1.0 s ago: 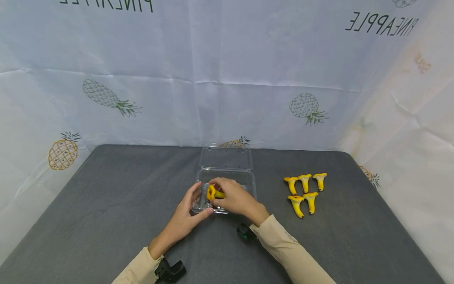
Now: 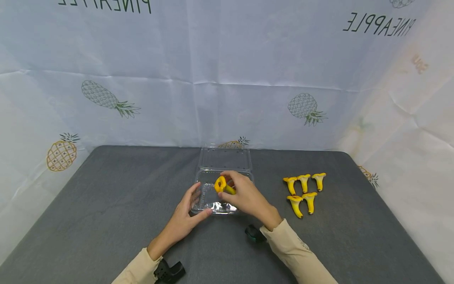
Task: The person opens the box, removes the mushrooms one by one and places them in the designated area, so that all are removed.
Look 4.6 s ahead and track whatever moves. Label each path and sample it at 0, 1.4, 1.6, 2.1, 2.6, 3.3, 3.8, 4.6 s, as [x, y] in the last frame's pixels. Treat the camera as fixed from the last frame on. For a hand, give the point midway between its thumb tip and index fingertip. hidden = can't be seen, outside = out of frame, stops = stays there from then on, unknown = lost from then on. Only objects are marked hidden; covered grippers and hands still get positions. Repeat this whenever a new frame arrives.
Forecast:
yellow chanterelle mushroom: [223, 186] [260, 185] [267, 185] [282, 187] [299, 185] [319, 189] [326, 193] [327, 197]
right hand: [218, 187] [257, 184] [264, 185] [280, 187] [298, 184] [320, 188] [325, 192] [325, 194]

